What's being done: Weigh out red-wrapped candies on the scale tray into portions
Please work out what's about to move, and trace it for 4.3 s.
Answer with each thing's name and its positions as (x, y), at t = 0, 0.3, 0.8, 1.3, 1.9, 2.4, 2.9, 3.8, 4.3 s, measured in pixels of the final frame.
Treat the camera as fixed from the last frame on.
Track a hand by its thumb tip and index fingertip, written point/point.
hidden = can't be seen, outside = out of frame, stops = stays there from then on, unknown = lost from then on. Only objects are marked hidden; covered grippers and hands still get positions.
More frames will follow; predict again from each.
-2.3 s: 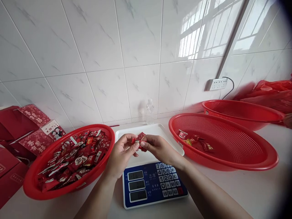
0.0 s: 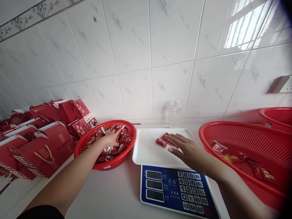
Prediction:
red and orange candy: hidden (118, 132) (117, 131) (133, 126) (169, 145) (162, 143) (167, 144) (168, 142) (168, 142)
red pillow-shaped candy: hidden hidden hidden (129, 136) (168, 157) (170, 157) (172, 151) (174, 150) (174, 150)
red pillow-shaped candy: hidden hidden hidden hidden hidden (155, 143) (161, 150) stops
left hand: (118, 146)/(120, 130) (118, 141)/(121, 132) (117, 134)/(118, 130) (134, 127)/(135, 123) (167, 144)/(168, 133) (158, 146)/(163, 141) (165, 147)/(165, 145) (118, 148)/(118, 145) (118, 146)/(117, 144)
right hand: (167, 148)/(163, 137) (167, 149)/(161, 138) (168, 149)/(162, 138) (171, 148)/(167, 136) (174, 152)/(167, 143) (170, 160)/(165, 156) (175, 152)/(168, 149) (181, 146)/(174, 136) (179, 147)/(172, 136)

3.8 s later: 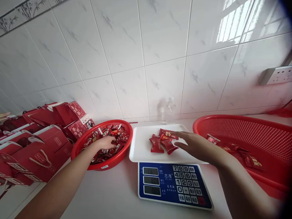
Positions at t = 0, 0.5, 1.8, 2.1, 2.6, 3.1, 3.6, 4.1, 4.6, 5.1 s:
small red and white candy packet: hidden (112, 142) (142, 132) (154, 130) (157, 131) (157, 133) (153, 132) stops
left hand: (115, 148)/(115, 145) (115, 146)/(114, 144) (148, 126)/(146, 122) (157, 126)/(155, 122) (161, 127)/(159, 126) (162, 134)/(163, 135) (150, 128)/(151, 127) (139, 126)/(141, 125) (137, 127)/(139, 127) (139, 128)/(141, 127)
right hand: (174, 142)/(168, 132) (173, 143)/(167, 133) (177, 142)/(170, 132) (178, 142)/(171, 131) (178, 142)/(169, 131) (178, 142)/(171, 132) (174, 141)/(166, 137) (171, 139)/(165, 134) (178, 141)/(170, 137) (170, 142)/(165, 140)

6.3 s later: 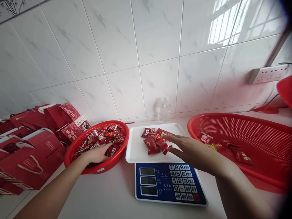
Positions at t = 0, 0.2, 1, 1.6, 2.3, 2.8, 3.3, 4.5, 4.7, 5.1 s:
dark red candy packet with white emblem: hidden hidden (105, 132) (158, 131) (158, 133) (168, 127) (162, 135) (153, 140) (157, 132) (160, 136)
bright red square snack packet: hidden hidden (101, 144) (151, 142) (149, 141) (155, 132) (150, 145) (151, 162) (152, 157) (148, 143)
red candy with white label: hidden hidden (95, 134) (142, 137) (134, 135) (135, 134) hidden hidden (147, 134) (136, 130)
left hand: (111, 158)/(114, 142) (111, 158)/(114, 144) (104, 135)/(105, 136) (156, 138)/(150, 145) (149, 135)/(151, 135) (148, 135)/(150, 144) (159, 150)/(157, 150) (162, 154)/(159, 131) (159, 145)/(159, 136) (148, 132)/(139, 122)
right hand: (168, 147)/(160, 135) (169, 147)/(160, 135) (167, 148)/(160, 137) (156, 135)/(154, 135) (154, 136)/(153, 140) (164, 130)/(161, 129) (156, 140)/(158, 140) (153, 145)/(148, 135) (157, 136)/(152, 132) (155, 135)/(157, 132)

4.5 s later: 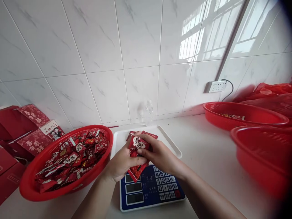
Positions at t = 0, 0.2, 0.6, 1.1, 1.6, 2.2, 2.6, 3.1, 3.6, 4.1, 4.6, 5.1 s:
red plastic basket with sticker: (267, 157) (267, 157) (267, 157) (267, 157) (240, 151) (206, 139) stops
flat red candy packet with gold lettering: (148, 138) (148, 138) (148, 138) (148, 138) (148, 138) (148, 138) (148, 138) (148, 138) (146, 138) (153, 134) hidden hidden
red pillow-shaped candy: (149, 149) (149, 149) (149, 149) (149, 149) (149, 149) (149, 149) (149, 142) (180, 135) stops
red pillow-shaped candy: (136, 151) (136, 151) (136, 151) (136, 151) (136, 151) (136, 151) (136, 151) (136, 151) (136, 151) (136, 151) (136, 151) (134, 145)
dark red candy packet with white emblem: (139, 144) (143, 136) (146, 140) (141, 140) (120, 129) (122, 131) (123, 132) (124, 132) (125, 132) (126, 132) (124, 132) (118, 130)
bright red square snack packet: (138, 168) (138, 163) (134, 148) (135, 150) (112, 143) (114, 145) (115, 145) (116, 145) (117, 145) (117, 145) (116, 145) (109, 144)
red candy with white label: hidden (132, 138) (122, 135) (128, 138) (101, 132) (104, 132) (105, 132) (106, 132) (107, 133) (108, 132) (107, 133) (98, 132)
left hand: (148, 159)/(145, 134) (145, 149)/(144, 139) (134, 137)/(125, 126) (140, 142)/(131, 129) (114, 131)/(106, 123) (116, 131)/(108, 123) (117, 131)/(108, 123) (117, 131)/(109, 123) (119, 131)/(110, 122) (120, 131)/(111, 122) (118, 131)/(109, 122) (111, 130)/(101, 121)
right hand: (139, 150)/(134, 139) (143, 140)/(138, 136) (141, 139)/(142, 135) (139, 142)/(138, 138) (177, 130)/(180, 123) (153, 137)/(151, 130) (152, 143)/(145, 144) (144, 148)/(139, 139) (149, 145)/(144, 138) (156, 135)/(153, 133) (159, 131)/(157, 123) (135, 151)/(131, 149)

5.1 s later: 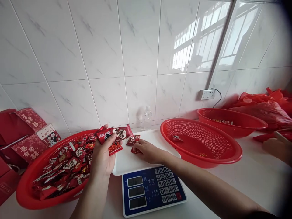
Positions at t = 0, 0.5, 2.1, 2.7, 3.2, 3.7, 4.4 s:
red plastic basket with sticker: (200, 142) (200, 142) (199, 141) (210, 142) (226, 144) stops
red pillow-shaped candy: (136, 148) (172, 134) hidden hidden hidden hidden hidden
dark red candy packet with white emblem: (123, 133) (121, 132) (128, 135) (132, 137) (142, 145) (147, 144) hidden
bright red square snack packet: (115, 147) (113, 146) (121, 146) (124, 147) (134, 151) (135, 148) (142, 145)
red candy with white label: (105, 134) (99, 135) (111, 136) (115, 136) (127, 140) stops
left hand: (117, 133)/(107, 124) (114, 133)/(103, 124) (122, 134)/(114, 127) (127, 136)/(119, 128) (136, 140)/(130, 134) (137, 143)/(134, 136) (138, 142)/(132, 134)
right hand: (137, 154)/(132, 153) (172, 133)/(168, 132) (180, 149)/(175, 143) unknown

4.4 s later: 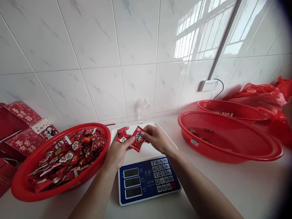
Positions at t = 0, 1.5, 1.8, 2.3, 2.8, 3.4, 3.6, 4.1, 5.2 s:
bright red square snack packet: (137, 139) (143, 135) (146, 140) (141, 143) stops
red candy with white label: (122, 135) (125, 134) (134, 143) (133, 142) (130, 142) stops
red candy with white pattern: hidden hidden hidden hidden hidden hidden hidden (87, 150) (73, 134)
left hand: (134, 135)/(128, 127) (130, 134)/(129, 134) (136, 146)/(135, 137) (130, 145)/(135, 141) (127, 144)/(129, 137) (88, 169)/(94, 151) (94, 165)/(94, 150) (86, 157)/(92, 152) (79, 131)/(77, 128)
right hand: (141, 132)/(143, 135) (144, 130)/(144, 129) (145, 139)/(142, 137) (146, 146)/(139, 143) (143, 147)/(137, 143) (148, 143)/(142, 134) stops

